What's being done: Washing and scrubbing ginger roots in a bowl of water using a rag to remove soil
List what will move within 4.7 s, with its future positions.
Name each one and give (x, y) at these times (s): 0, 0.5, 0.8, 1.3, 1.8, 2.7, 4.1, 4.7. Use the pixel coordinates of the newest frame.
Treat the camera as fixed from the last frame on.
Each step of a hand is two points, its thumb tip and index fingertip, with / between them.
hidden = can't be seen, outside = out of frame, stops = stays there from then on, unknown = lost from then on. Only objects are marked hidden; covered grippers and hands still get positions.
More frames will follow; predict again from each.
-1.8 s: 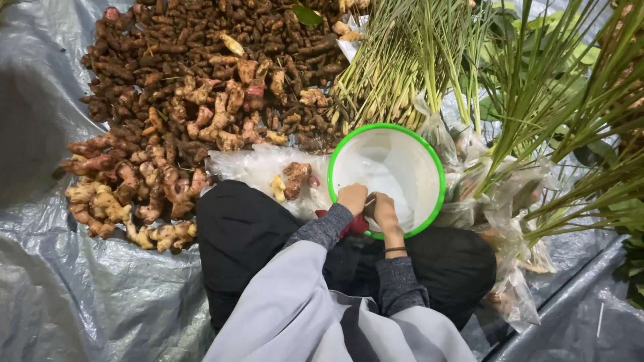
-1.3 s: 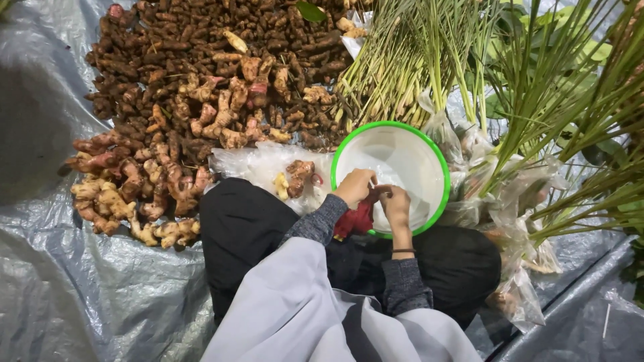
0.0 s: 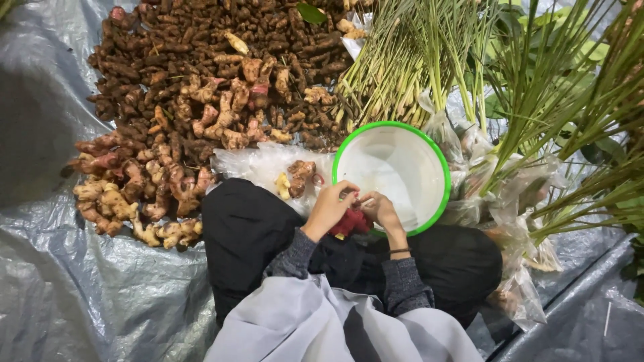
dark red rag: (351, 221) (359, 217) (364, 216) (417, 190) (389, 184) (379, 179) (399, 177) (405, 174)
left hand: (353, 196)/(359, 190) (353, 234)/(344, 221) (345, 224)/(343, 219) (395, 188)/(395, 180) (376, 165)/(372, 162) (370, 196)/(369, 183) (390, 169)/(394, 163) (407, 161)/(412, 149)
right hand: (360, 211)/(360, 203) (375, 201)/(371, 187) (380, 202)/(373, 185) (454, 171)/(459, 155) (418, 163)/(417, 153) (375, 195)/(384, 175) (398, 179)/(404, 167) (420, 171)/(424, 158)

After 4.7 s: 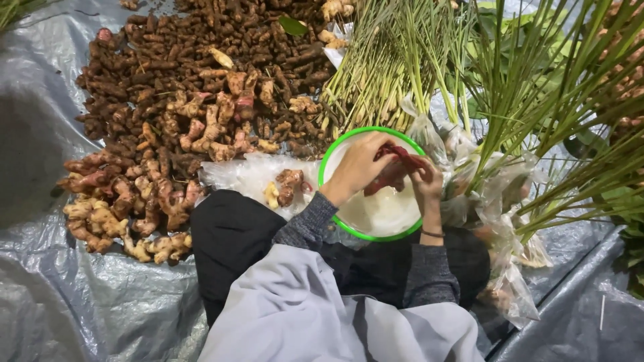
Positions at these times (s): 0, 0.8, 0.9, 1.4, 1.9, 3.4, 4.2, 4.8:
dark red rag: (391, 171) (394, 185) (393, 186) (399, 173) (404, 190) (370, 185) (370, 187) (371, 195)
left hand: (392, 158)/(395, 146) (377, 175)/(383, 166) (376, 168)/(381, 162) (379, 153)/(383, 147) (367, 182)/(375, 161) (358, 192)/(354, 178) (357, 192)/(356, 190) (365, 184)/(359, 177)
right hand: (407, 168)/(410, 155) (404, 175)/(399, 167) (404, 182)/(401, 171) (427, 181)/(430, 170) (429, 181)/(430, 172) (383, 184)/(378, 182) (375, 194)/(370, 186) (384, 179)/(389, 177)

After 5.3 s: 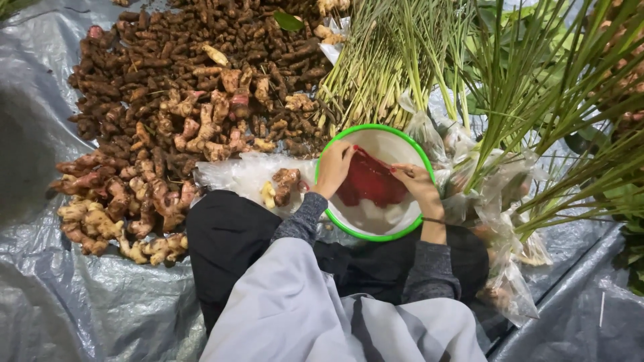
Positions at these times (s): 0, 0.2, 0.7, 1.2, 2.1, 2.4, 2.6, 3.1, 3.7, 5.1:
dark red rag: (369, 181) (372, 179) (396, 164) (367, 176) (388, 177) (408, 159) (415, 159) (383, 201) (372, 203) (414, 165)
left hand: (353, 147)/(353, 153) (354, 143)/(352, 153) (375, 144)/(373, 137) (351, 182)/(353, 183) (371, 162)/(370, 155) (385, 145)/(383, 140) (393, 148)/(392, 142) (375, 175)/(375, 170) (359, 179)/(360, 178) (384, 165)/(382, 151)
right hand: (390, 169)/(391, 164) (397, 175)/(398, 173) (415, 156)/(419, 149) (386, 195)/(386, 188) (415, 173)/(410, 166) (443, 148)/(434, 141) (453, 149)/(442, 140) (414, 179)/(407, 174) (383, 184)/(381, 177) (445, 145)/(448, 129)

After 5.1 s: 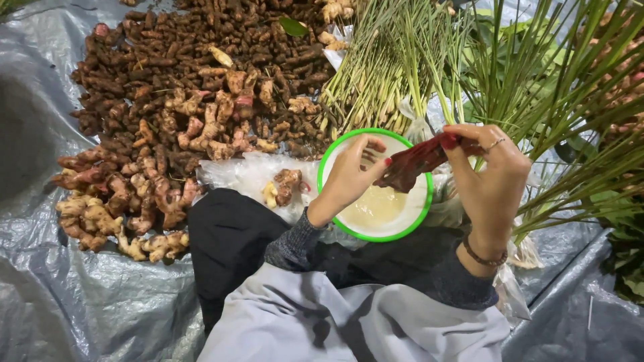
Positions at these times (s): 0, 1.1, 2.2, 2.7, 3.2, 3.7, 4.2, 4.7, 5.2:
dark red rag: (413, 164) (354, 191) (377, 182) (374, 183) (374, 175) (377, 186) (384, 188) (378, 183) (373, 183)
left hand: (384, 164)/(382, 150) (348, 208)/(338, 190) (360, 155)/(374, 169) (363, 158)/(376, 180) (362, 163)/(373, 163) (376, 171)/(385, 166) (390, 182)/(386, 186) (385, 197)/(379, 196) (372, 195)/(367, 189)
right hand: (443, 144)/(446, 128) (370, 168)/(371, 161) (397, 201)/(388, 193) (397, 167)/(395, 159) (392, 162)/(387, 159) (396, 167)/(391, 155) (391, 147)/(393, 167) (374, 156)/(380, 169) (377, 161)/(376, 166)

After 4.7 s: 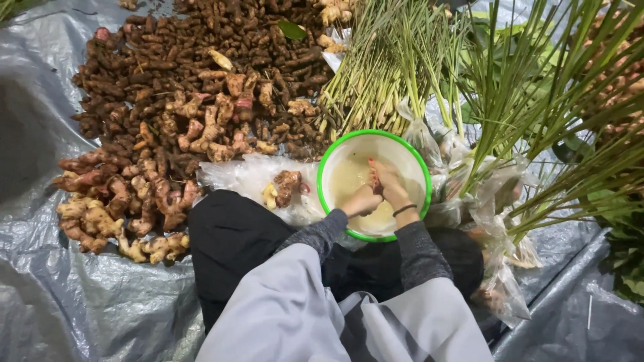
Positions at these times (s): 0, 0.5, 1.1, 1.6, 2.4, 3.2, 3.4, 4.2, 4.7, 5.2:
dark red rag: (375, 185) (370, 185) (367, 180) (387, 197) (380, 192) (375, 181) (365, 182) (363, 184) (384, 205) (387, 215)
left hand: (382, 198)/(376, 198) (369, 197)/(364, 191) (369, 171)/(376, 184) (385, 178)/(393, 175) (390, 203)/(383, 201) (375, 181)/(373, 193) (360, 160)/(364, 187) (379, 187)/(373, 185) (381, 198)/(386, 193) (389, 213)/(395, 212)
right hand: (371, 158)/(376, 170) (374, 163)/(373, 168) (383, 170)/(380, 172) (410, 161)/(400, 161) (379, 153)/(375, 173) (390, 170)/(384, 154) (375, 191)/(367, 165) (391, 168)/(378, 167) (388, 169)/(371, 171) (392, 186)/(400, 197)

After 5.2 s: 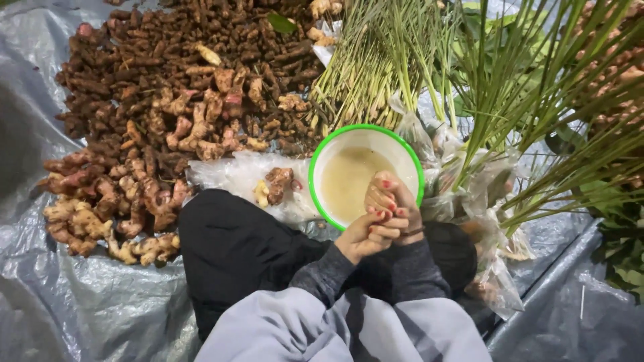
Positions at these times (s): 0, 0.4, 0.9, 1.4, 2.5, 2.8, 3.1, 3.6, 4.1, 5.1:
dark red rag: (382, 212) (380, 200) (371, 193) hidden hidden hidden hidden hidden hidden (386, 191)
left hand: (384, 210)/(390, 209) (384, 202)/(377, 206) (385, 201)/(372, 198) (383, 179)/(374, 185) (377, 184)/(361, 180) (375, 188)/(360, 183) (373, 191)/(362, 184) (377, 187)/(361, 182) (379, 180)/(366, 170) (371, 186)/(367, 164)
right hand: (387, 183)/(395, 195) (359, 174)/(374, 181) (357, 155)/(372, 176) (366, 145)/(370, 171) (360, 149)/(361, 169) (363, 150)/(361, 170) (364, 154)/(361, 173) (368, 153)/(363, 171) (373, 145)/(367, 162) (401, 159)/(393, 177)

